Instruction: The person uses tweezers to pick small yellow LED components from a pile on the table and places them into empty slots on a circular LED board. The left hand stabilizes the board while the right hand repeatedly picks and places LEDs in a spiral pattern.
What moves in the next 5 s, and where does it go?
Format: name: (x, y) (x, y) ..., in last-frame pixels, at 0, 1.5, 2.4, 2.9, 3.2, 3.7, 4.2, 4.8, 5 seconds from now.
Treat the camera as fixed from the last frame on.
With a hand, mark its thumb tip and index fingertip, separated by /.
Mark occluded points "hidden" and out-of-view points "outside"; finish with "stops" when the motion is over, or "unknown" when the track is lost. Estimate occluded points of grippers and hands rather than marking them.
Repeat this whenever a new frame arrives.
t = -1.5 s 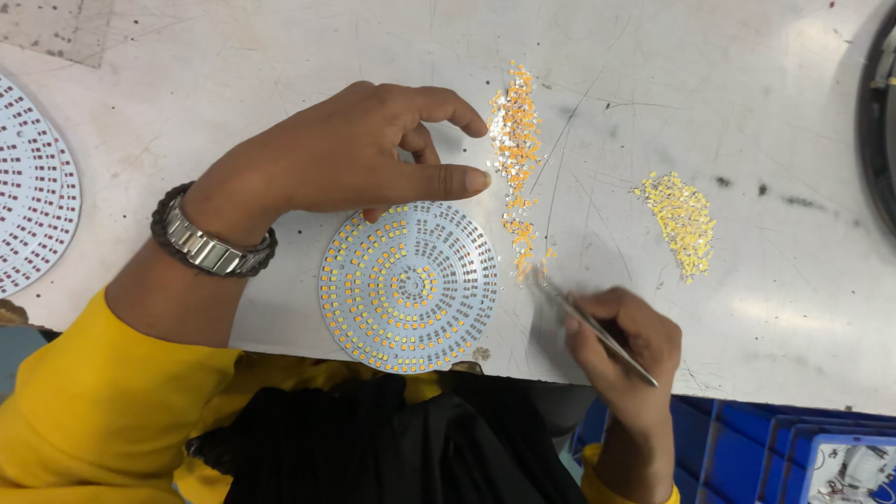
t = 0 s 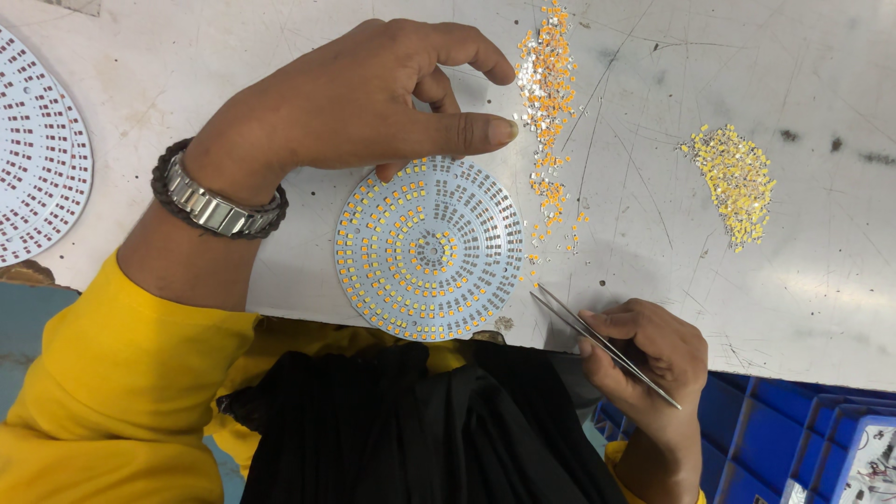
metal tweezers: (608, 349) (600, 339) (598, 346) (607, 336) (603, 333) (596, 345) (625, 312) (610, 315) (616, 318)
small orange-yellow LED chip: (533, 286) (533, 286) (511, 297) (524, 279) (523, 278) (512, 293) hidden hidden hidden
right hand: (578, 335)/(594, 324) (575, 324)/(590, 315) (566, 341)/(575, 324) (576, 328)/(586, 312) (576, 325)/(584, 312) (564, 338)/(573, 318) (598, 300)/(607, 290) (583, 306)/(591, 290) (588, 311)/(593, 295)

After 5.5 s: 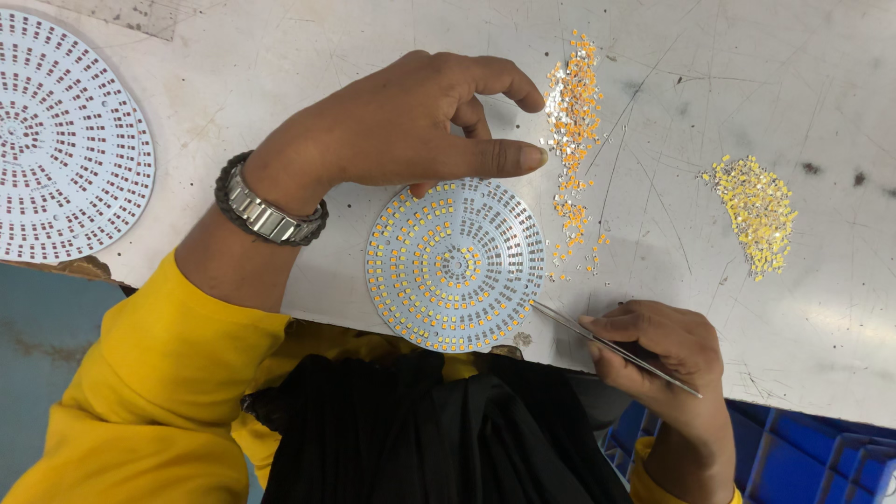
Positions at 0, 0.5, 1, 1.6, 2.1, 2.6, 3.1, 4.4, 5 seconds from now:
metal tweezers: (617, 350) (675, 361) (635, 294) (655, 265) (648, 252) (702, 303) (649, 290) (664, 278) (647, 349)
round board partly filled with LEDs: (456, 263) (456, 263) (439, 224) (437, 197) (425, 234) (424, 229) (426, 232) (429, 195) (434, 211)
left hand: (534, 170)/(523, 110) (547, 169)/(534, 117) (492, 57)/(465, 52) (445, 47)/(412, 8) (354, 171)/(343, 106) (386, 203)/(319, 129) (333, 224)/(268, 145) (426, 60)/(404, 14) (424, 80)/(398, 5)
right hand: (586, 348)/(593, 325) (669, 361)/(652, 346) (662, 315)/(640, 316) (680, 286)/(661, 307) (667, 265)/(649, 276) (702, 297)/(687, 300) (679, 308)/(653, 312) (683, 302)/(665, 298) (626, 336)/(627, 333)

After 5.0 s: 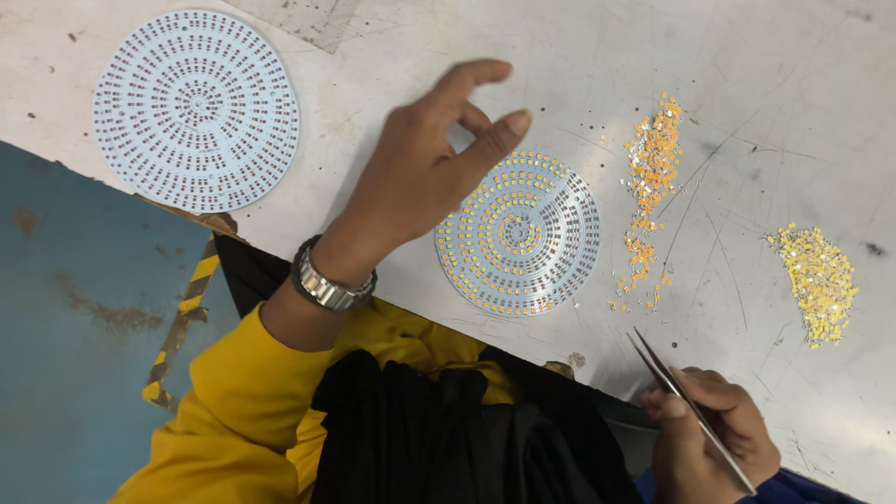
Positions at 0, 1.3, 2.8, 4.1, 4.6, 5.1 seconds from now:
metal tweezers: (692, 410) (652, 392) (647, 382) (586, 399) (671, 399) (656, 392)
left hand: (535, 120)/(516, 57) (505, 232)/(466, 140) (502, 231)/(464, 142) (531, 228)/(488, 136) (509, 232)/(473, 140) (501, 230)/(461, 142)
right hand: (671, 393)/(671, 391) (632, 367)/(646, 366) (628, 356)/(643, 354) (566, 369)/(587, 376) (654, 372)/(663, 366) (637, 364)/(649, 362)

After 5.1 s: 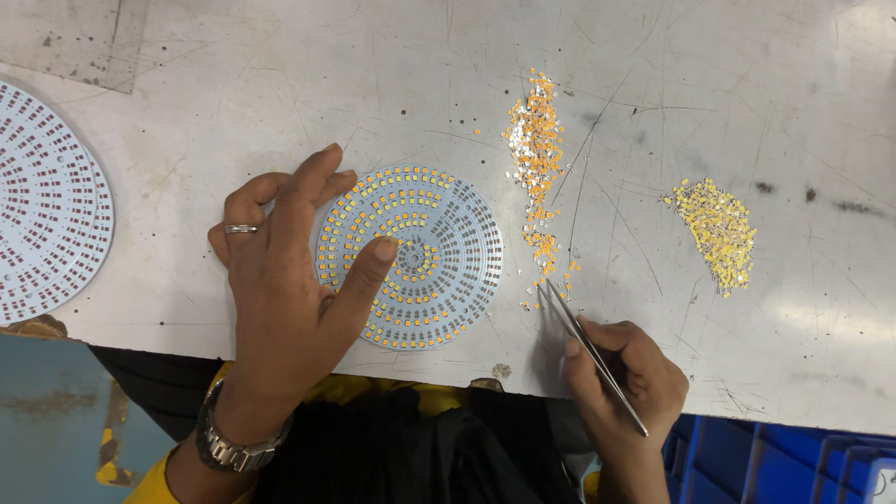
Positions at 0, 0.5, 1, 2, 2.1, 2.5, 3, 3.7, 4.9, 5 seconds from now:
metal tweezers: (596, 358) (597, 358) (560, 356) (609, 359) (602, 355) (596, 355) (597, 351) (539, 333) (612, 332) (614, 330)
small orange-yellow LED chip: (542, 281) (542, 281) (496, 285) hidden hidden hidden hidden hidden hidden hidden
small orange-yellow LED chip: hidden hidden hidden hidden hidden hidden (537, 279) (465, 277) hidden hidden
left hand: (395, 242)/(329, 155) (395, 240)/(329, 153) (411, 238)/(343, 146) (402, 243)/(338, 154) (400, 240)/(336, 154) (397, 242)/(331, 155) (403, 243)/(340, 155) (421, 241)/(358, 149) (423, 268)/(369, 169) (425, 267)/(369, 166)
right hand: (574, 336)/(585, 330) (576, 334)/(589, 328) (536, 336)/(545, 327) (587, 339)/(596, 331) (580, 339)/(591, 329) (575, 335)/(586, 327) (575, 329)/(584, 321) (512, 326)/(524, 310) (590, 320)/(598, 307) (594, 316)/(601, 304)

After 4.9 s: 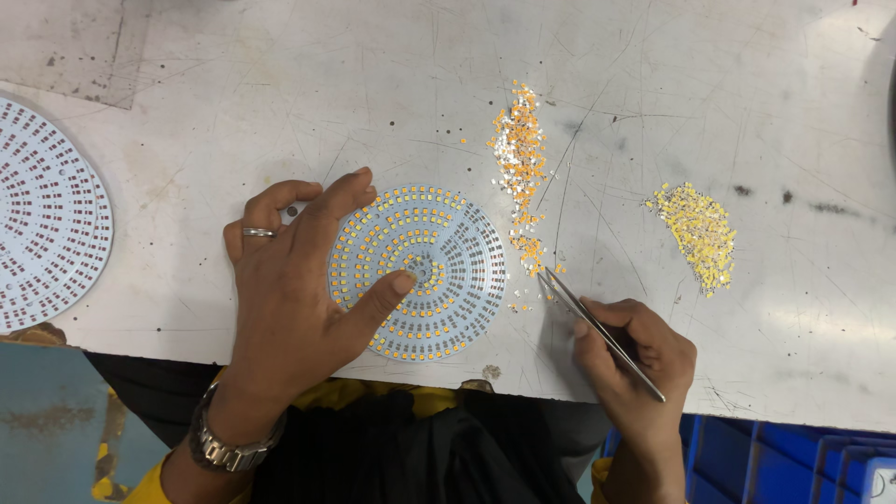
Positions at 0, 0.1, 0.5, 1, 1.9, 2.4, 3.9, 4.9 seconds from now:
metal tweezers: (603, 335) (606, 333) (558, 331) (613, 338) (610, 333) (607, 329) (533, 392) (587, 371)
small orange-yellow LED chip: (540, 269) (543, 267) (478, 282) hidden hidden hidden hidden hidden
left hand: (415, 274)/(361, 179) (417, 273)/(362, 176) (439, 278)/(383, 173) (438, 277)/(385, 175) (423, 280)/(375, 184) (426, 272)/(375, 179) (437, 270)/(382, 172) (421, 272)/(370, 176)
right hand: (582, 324)/(589, 311) (586, 320)/(593, 307) (533, 327)/(541, 311) (583, 324)/(587, 312) (583, 321)/(593, 307) (582, 316)/(591, 302) (509, 371)/(523, 367) (564, 354)/(575, 345)

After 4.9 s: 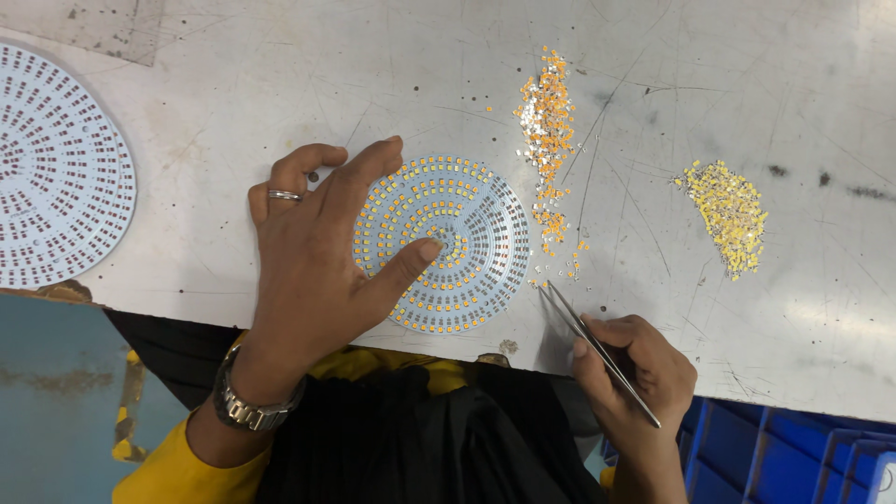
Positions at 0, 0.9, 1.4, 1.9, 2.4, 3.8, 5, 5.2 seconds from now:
metal tweezers: (602, 354) (566, 347) (618, 344) (593, 342) (566, 341) (618, 321) (628, 316) (615, 312)
small orange-yellow LED chip: hidden hidden (536, 282) (530, 278) (492, 278) hidden hidden hidden
right hand: (579, 337)/(591, 328) (539, 332)/(549, 322) (594, 324)/(602, 315) (570, 330)/(583, 314) (542, 331)/(553, 321) (596, 304)/(604, 292) (595, 297)/(599, 287) (592, 301)/(600, 287)

